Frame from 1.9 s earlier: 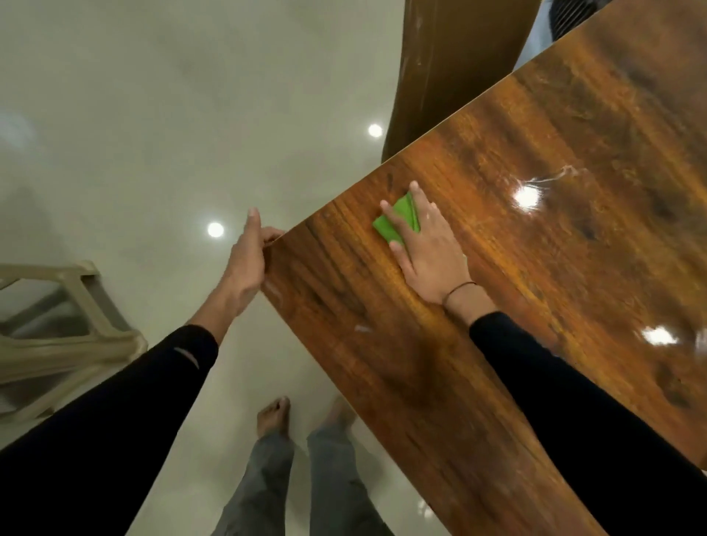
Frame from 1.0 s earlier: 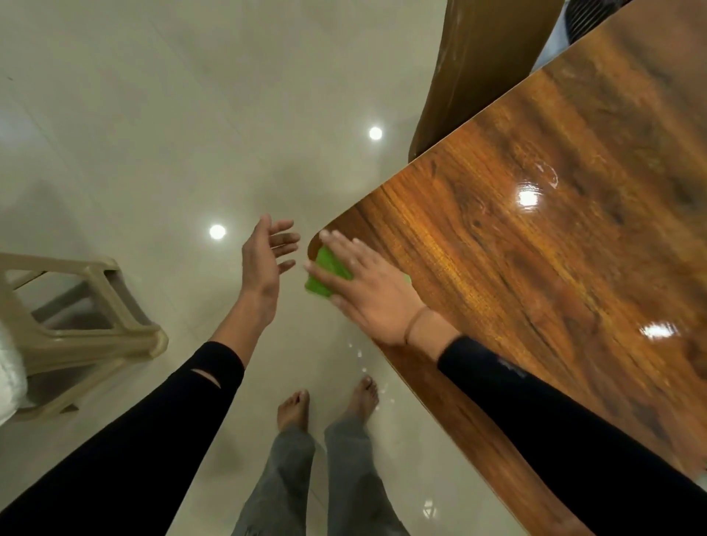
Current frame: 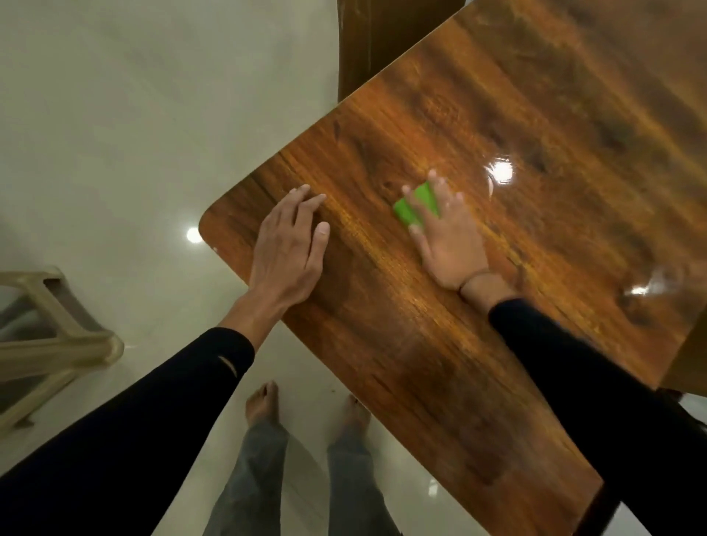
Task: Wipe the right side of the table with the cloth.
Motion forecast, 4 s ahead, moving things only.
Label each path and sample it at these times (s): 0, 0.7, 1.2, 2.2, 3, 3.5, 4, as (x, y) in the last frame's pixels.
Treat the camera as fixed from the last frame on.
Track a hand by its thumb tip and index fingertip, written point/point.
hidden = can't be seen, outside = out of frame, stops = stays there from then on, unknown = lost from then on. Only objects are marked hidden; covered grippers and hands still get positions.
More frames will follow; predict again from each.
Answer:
green cloth: (421, 210) (448, 265) (388, 374) (472, 396) (479, 449) (607, 325) (529, 495)
left hand: (321, 220)/(319, 196) (348, 236)/(328, 200) (350, 237)/(331, 200) (436, 302)/(427, 259) (438, 307)/(430, 262) (443, 311)/(423, 270) (503, 390)/(487, 351)
right hand: (411, 219)/(410, 184) (437, 276)/(432, 236) (381, 397)/(364, 352) (466, 416)/(446, 374) (475, 469)/(453, 430) (593, 326)/(616, 300) (529, 518)/(504, 483)

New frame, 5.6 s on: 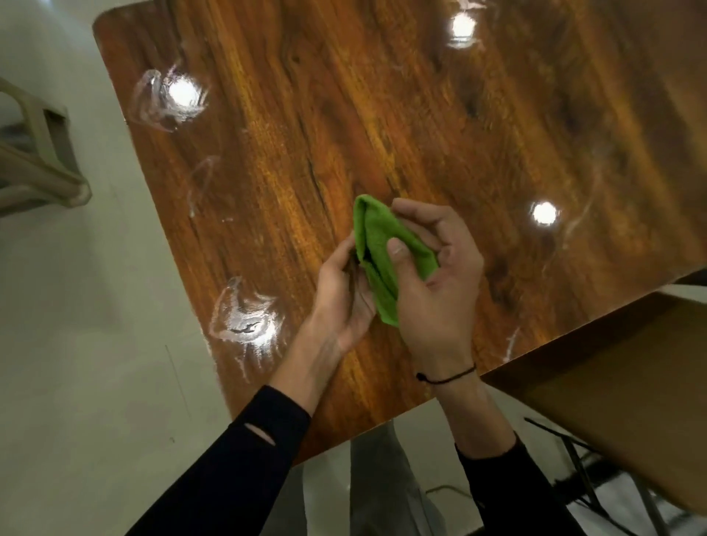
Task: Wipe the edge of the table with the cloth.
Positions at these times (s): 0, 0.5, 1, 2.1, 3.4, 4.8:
green cloth: (387, 254) (388, 256) (426, 255) (279, 299) (367, 268) (551, 282)
right hand: (394, 244)/(398, 210) (420, 209)/(454, 186) (458, 206)/(490, 213) (227, 318)/(212, 248) (331, 253)/(320, 205) (527, 262)/(520, 219)

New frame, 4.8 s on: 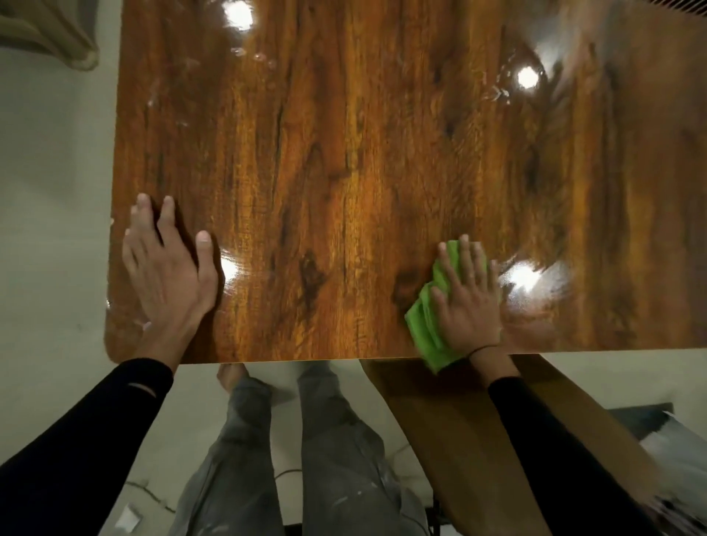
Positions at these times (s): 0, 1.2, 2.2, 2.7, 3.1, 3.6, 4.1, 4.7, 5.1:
green cloth: (447, 306) (273, 164) (234, 198) (168, 141) outside outside (257, 55) (294, 35) outside
left hand: (196, 229)/(160, 200) (175, 226)/(129, 207) (44, 117)/(132, 130) outside/(100, 64) (46, 15)/(96, 32) outside outside outside outside
right hand: (435, 281)/(448, 242) (232, 152)/(238, 101) (211, 206)/(179, 171) (141, 148)/(106, 106) outside outside (227, 55)/(201, 17) (260, 22)/outside outside

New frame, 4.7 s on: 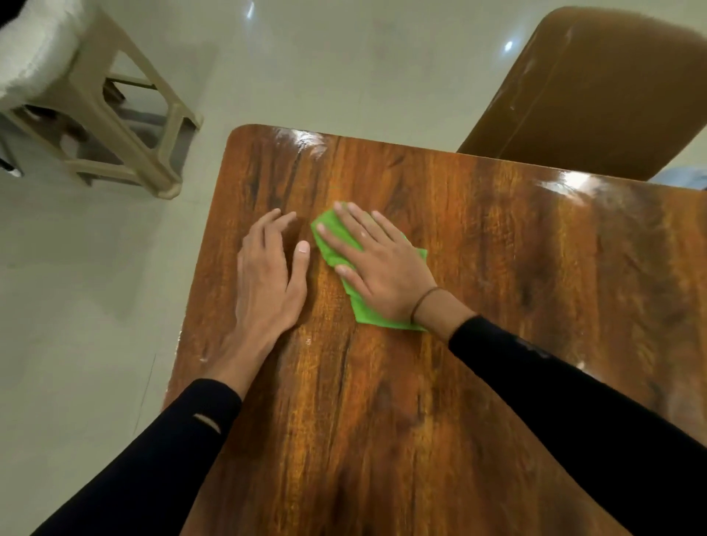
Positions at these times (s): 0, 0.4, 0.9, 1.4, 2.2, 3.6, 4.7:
green cloth: (369, 269) (480, 212) (581, 233) (570, 282) (636, 329) (505, 449) (341, 361)
left hand: (298, 240)/(290, 216) (377, 214)/(376, 195) (422, 246)/(409, 206) (427, 248)/(412, 206) (434, 251)/(416, 208) (423, 442)/(418, 394) (236, 412)/(248, 390)
right hand: (335, 260)/(321, 219) (459, 175)/(466, 141) (568, 195)/(577, 167) (549, 251)/(551, 212) (629, 293)/(642, 259) (497, 406)/(546, 379) (301, 368)/(282, 318)

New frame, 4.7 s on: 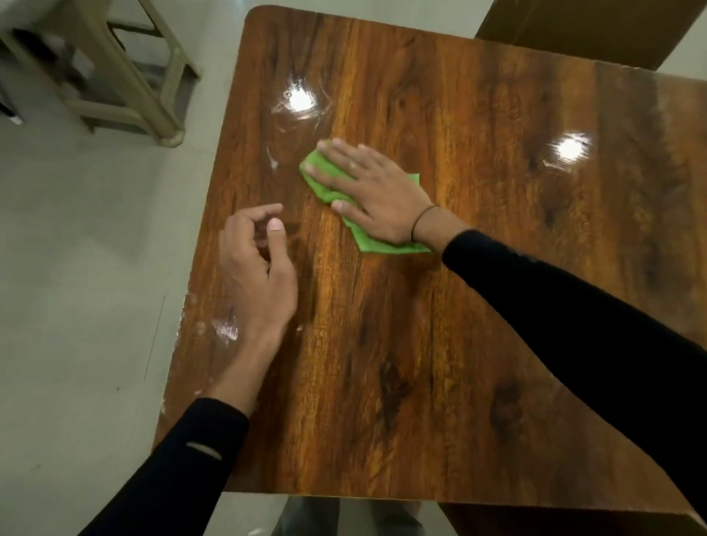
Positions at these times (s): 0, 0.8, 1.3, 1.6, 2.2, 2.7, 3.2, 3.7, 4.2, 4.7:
green cloth: (362, 203) (484, 336) (640, 333) (587, 367) outside outside outside outside outside outside
left hand: (271, 222)/(280, 212) (465, 300)/(460, 282) (545, 340)/(535, 322) (556, 322)/(543, 306) (673, 357)/(656, 327) outside outside outside outside outside
right hand: (326, 203)/(306, 164) (453, 338)/(436, 287) (608, 318)/(587, 274) (554, 362)/(543, 311) outside outside outside outside outside outside

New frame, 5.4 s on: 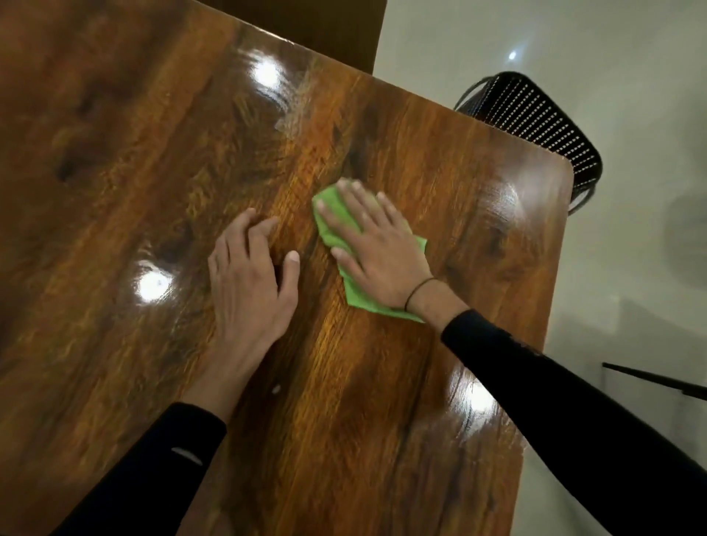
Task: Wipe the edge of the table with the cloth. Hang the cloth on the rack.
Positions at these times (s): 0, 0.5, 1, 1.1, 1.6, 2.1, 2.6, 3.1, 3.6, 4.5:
green cloth: (366, 253) (364, 164) (518, 204) (526, 191) (495, 230) (349, 295) (266, 464) outside outside outside
left hand: (289, 252)/(270, 221) (297, 224)/(264, 187) (304, 225)/(273, 194) (305, 226)/(275, 196) (281, 219)/(273, 186) (132, 349)/(150, 329) (56, 517)/(77, 487) outside outside outside
right hand: (333, 241)/(323, 195) (330, 133)/(329, 93) (503, 167)/(514, 136) (526, 150)/(548, 126) (467, 219)/(452, 180) (309, 273)/(311, 224) (240, 495)/(184, 478) outside outside outside

